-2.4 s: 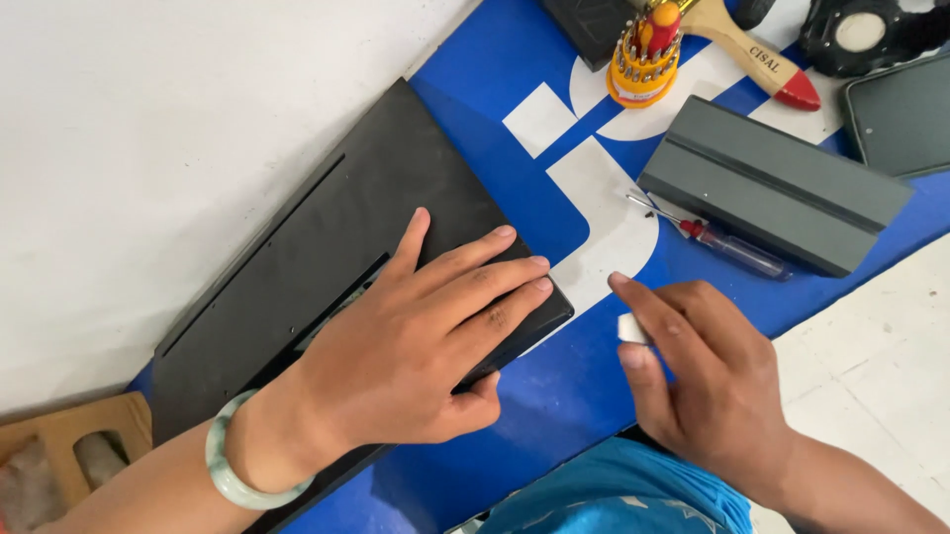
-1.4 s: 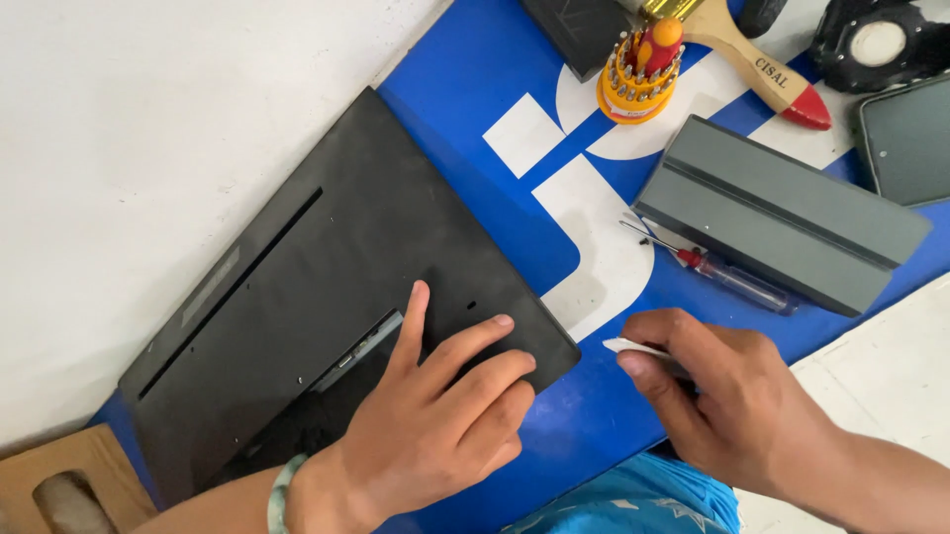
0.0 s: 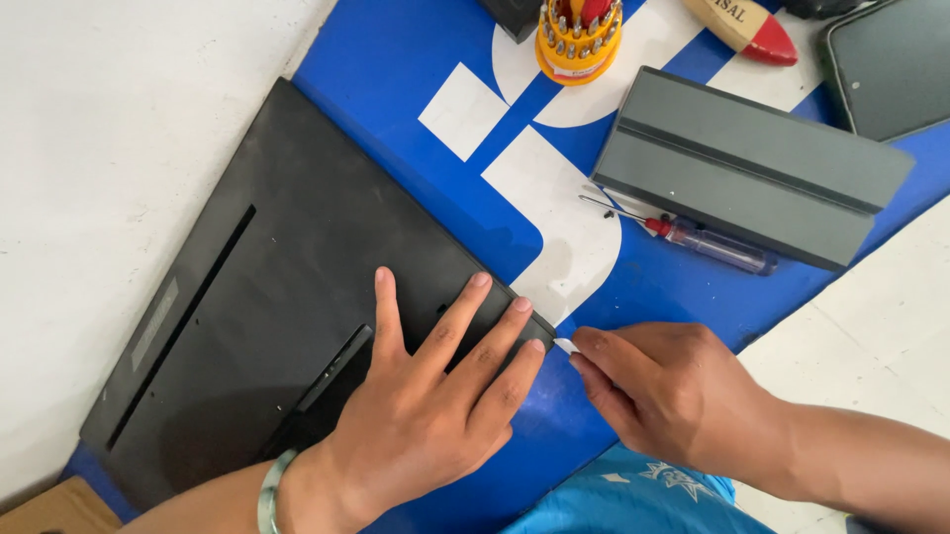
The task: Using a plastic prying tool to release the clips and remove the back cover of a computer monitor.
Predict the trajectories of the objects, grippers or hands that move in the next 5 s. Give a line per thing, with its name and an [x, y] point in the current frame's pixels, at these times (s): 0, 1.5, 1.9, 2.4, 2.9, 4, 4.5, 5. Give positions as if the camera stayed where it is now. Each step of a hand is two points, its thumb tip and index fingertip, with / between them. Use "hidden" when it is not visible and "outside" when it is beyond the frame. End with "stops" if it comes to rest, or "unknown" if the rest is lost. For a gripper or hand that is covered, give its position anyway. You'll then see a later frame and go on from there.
black computer monitor: [289, 334] [268, 335] [248, 328] [245, 329] [234, 339] [242, 355] [227, 354] [220, 365]
white plastic prying tool: [597, 360] [640, 433] [648, 405] [659, 366] [671, 325] [625, 254] [622, 247] [613, 318]
left hand: [517, 385]/[538, 352] [518, 370]/[523, 368] [520, 384]/[507, 379] [515, 386]/[502, 382] [511, 385]/[507, 377] [501, 407]/[481, 422] [492, 417]/[466, 432] [473, 410]/[465, 423]
right hand: [573, 374]/[572, 345] [559, 341]/[605, 374] [584, 339]/[578, 326] [621, 366]/[598, 330] [591, 341]/[582, 356] [535, 306]/[536, 308] [538, 332]/[543, 326] [544, 345]/[534, 369]

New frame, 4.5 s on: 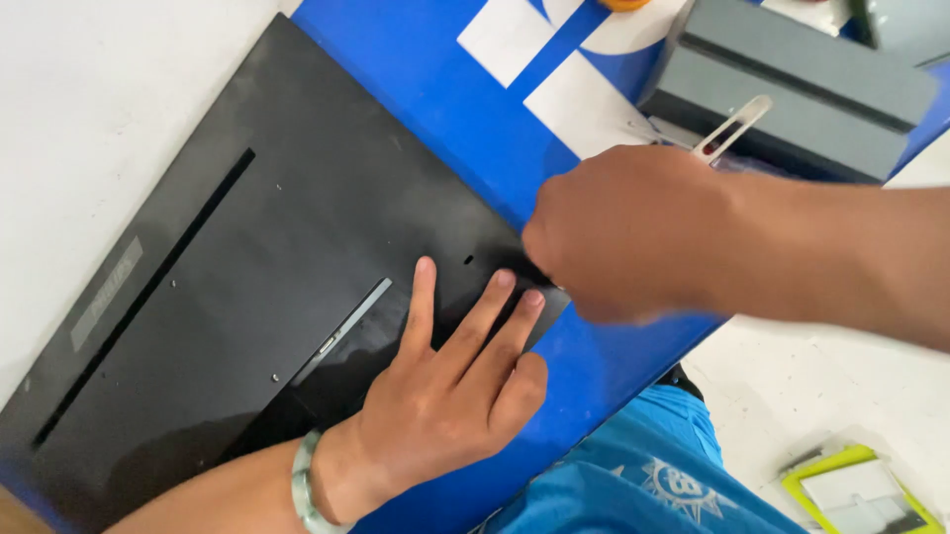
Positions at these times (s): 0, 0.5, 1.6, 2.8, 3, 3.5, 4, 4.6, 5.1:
black computer monitor: [252, 297] [240, 311] [271, 303] [282, 355] [284, 368] [291, 360] [269, 363] [216, 402] [211, 376]
white plastic prying tool: [663, 193] [654, 264] [658, 223] [623, 240] [624, 246] [624, 247] [604, 259] [559, 335] [537, 344]
left hand: [549, 361]/[522, 379] [530, 354]/[520, 370] [533, 360]/[516, 387] [530, 351]/[526, 298] [521, 337]/[538, 308] [512, 334]/[522, 330] [506, 347]/[509, 370] [485, 379]/[488, 373] [486, 389]/[509, 340]
right hand: [575, 283]/[576, 280] [579, 298]/[569, 323] [580, 295]/[553, 301] [527, 284]/[532, 296] [548, 284]/[513, 291] [547, 306]/[564, 327] [520, 297]/[507, 302] [510, 399]/[479, 332] [489, 388]/[431, 296]

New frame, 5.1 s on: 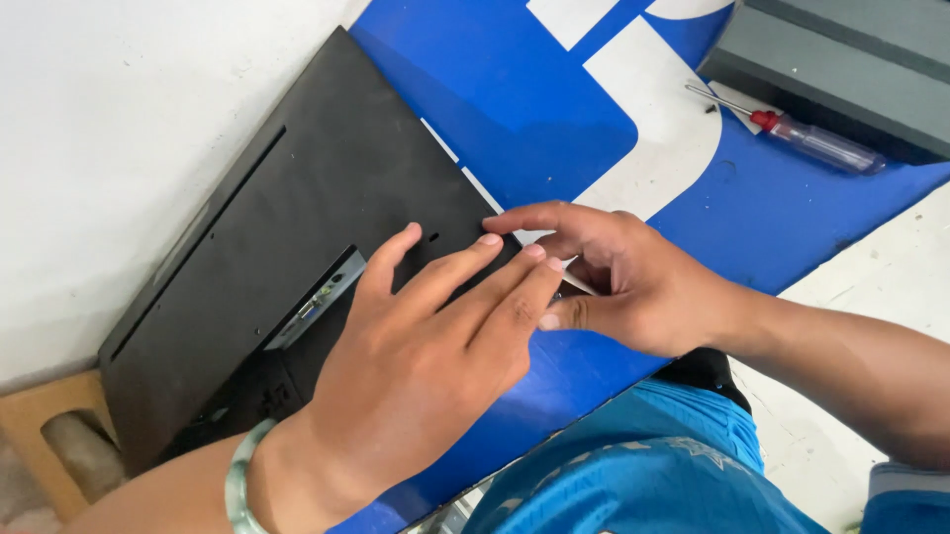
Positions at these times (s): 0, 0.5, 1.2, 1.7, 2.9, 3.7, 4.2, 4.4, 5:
black computer monitor: [297, 267] [309, 269] [263, 307] [336, 316] [366, 284] [340, 299] [326, 299] [328, 301] [300, 308]
white plastic prying tool: [582, 283] [602, 284] [603, 285] [637, 331] hidden [658, 318] [653, 325] [673, 339] [734, 309]
left hand: [528, 321]/[555, 272] [521, 352]/[534, 324] [521, 367]/[496, 266] [603, 533]/[599, 516] [586, 317]/[584, 307] [488, 389]/[456, 362] [509, 402]/[505, 389] [522, 396]/[518, 390] [548, 400]/[532, 375]
right hand: [532, 318]/[486, 230] [535, 303]/[510, 202] [552, 335]/[552, 274] [588, 368]/[588, 334] [589, 321]/[581, 314] [640, 330]/[622, 293] [624, 329]/[598, 304] [614, 331]/[588, 307] [613, 292]/[610, 294]

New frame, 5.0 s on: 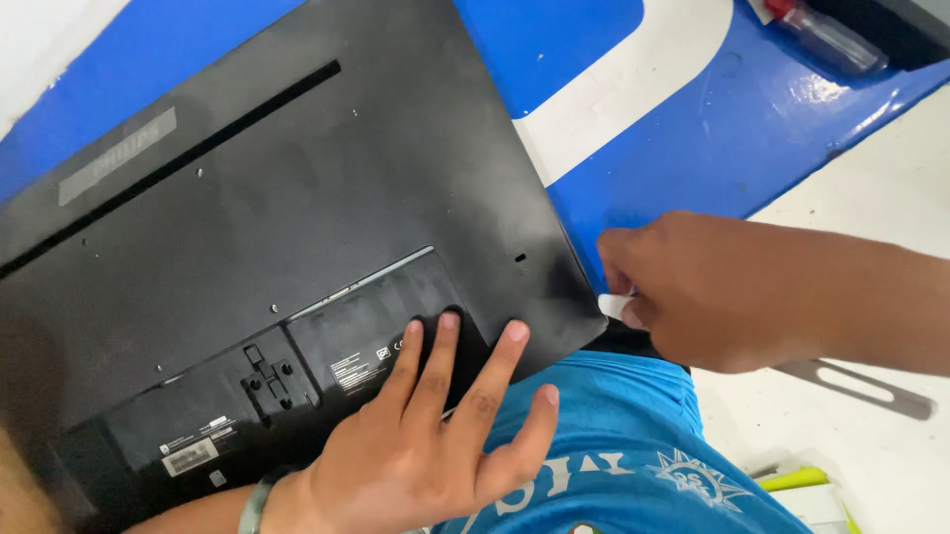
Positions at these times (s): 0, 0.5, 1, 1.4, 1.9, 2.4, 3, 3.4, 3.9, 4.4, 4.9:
black computer monitor: [260, 255] [229, 265] [224, 265] [239, 264] [274, 262] [312, 251] [320, 267] [330, 254] [356, 248] [317, 296] [336, 289]
white plastic prying tool: [764, 359] [743, 384] [737, 338] [669, 306] [696, 261] [643, 270] [683, 233] [693, 213] [676, 217] [686, 195] [684, 217]
left hand: [550, 420]/[551, 395] [497, 405]/[534, 419] [529, 438]/[529, 427] [477, 402]/[536, 425] [544, 361]/[574, 280] [591, 327]/[584, 312] [592, 328]/[591, 295] [600, 318]/[587, 318] [605, 321]/[608, 304] [609, 319]/[602, 314] [616, 318]/[613, 321]
right hand: [636, 311]/[624, 309] [668, 344]/[666, 372] [595, 298]/[646, 317] [611, 301]/[673, 318] [596, 295]/[635, 297] [588, 280]/[609, 288] [607, 315]/[621, 283] [605, 289]/[622, 251] [571, 262]/[618, 247] [579, 244]/[626, 246] [583, 239]/[622, 255]

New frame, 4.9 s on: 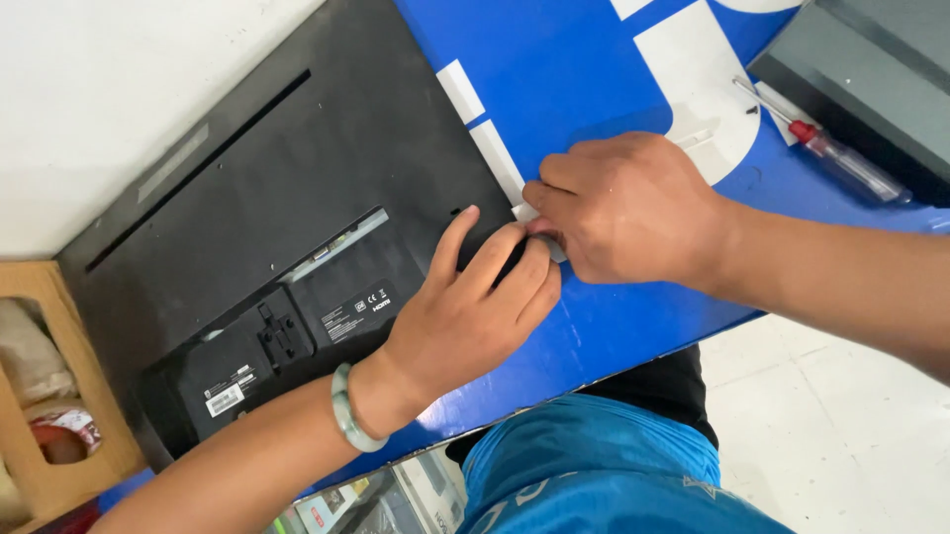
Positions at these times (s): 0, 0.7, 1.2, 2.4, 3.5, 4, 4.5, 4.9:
black computer monitor: [297, 230] [312, 201] [334, 185] [341, 175] [382, 171] [366, 163] [354, 165] [356, 172]
white plastic prying tool: [616, 172] [612, 174] [590, 167] [592, 185] [584, 185] [665, 152] [754, 116] [626, 188]
left hand: [542, 259]/[543, 264] [557, 260]/[552, 263] [554, 268]/[552, 260] [555, 270]/[553, 262] [539, 269]/[559, 250] [545, 268]/[551, 256] stops
right hand: [526, 200]/[566, 213] [527, 206]/[548, 201] [548, 209]/[561, 212] [537, 231]/[547, 230] [547, 218]/[557, 235] [539, 203]/[580, 221] [626, 198]/[577, 160] [570, 200]/[549, 189]

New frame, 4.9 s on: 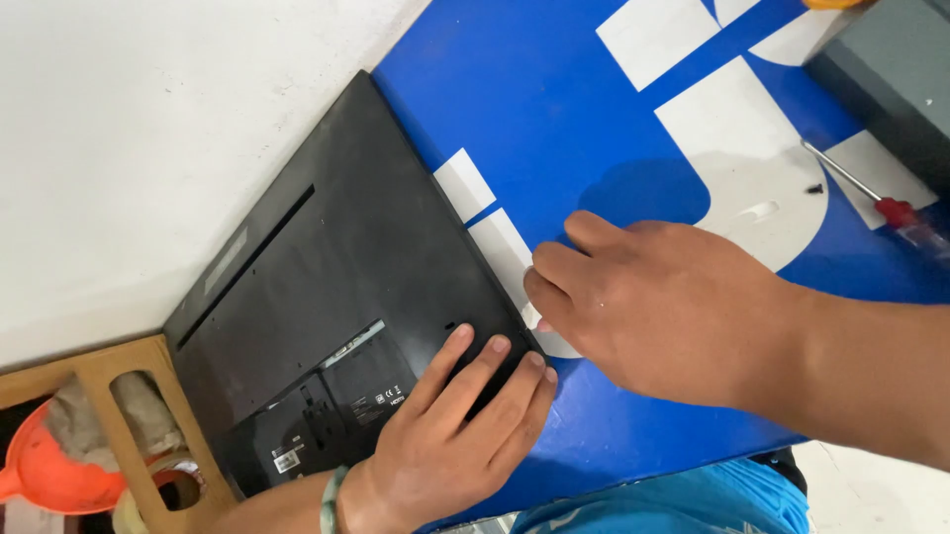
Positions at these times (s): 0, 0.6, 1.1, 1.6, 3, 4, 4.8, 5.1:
black computer monitor: [338, 311] [306, 334] [260, 388] [171, 470] [230, 402] [150, 449] [151, 435] [146, 429]
white plastic prying tool: [653, 264] [711, 281] [612, 265] stops
left hand: [551, 388]/[546, 383] [447, 451]/[401, 401] [380, 448]/[368, 430] [259, 484]/[225, 468] unknown
right hand: [574, 302]/[553, 286] [620, 319]/[582, 266] [525, 443]/[509, 421] [416, 451]/[365, 452] [381, 372]/[365, 363] [392, 376]/[368, 377] [347, 386]/[347, 395] [340, 400]/[345, 401]

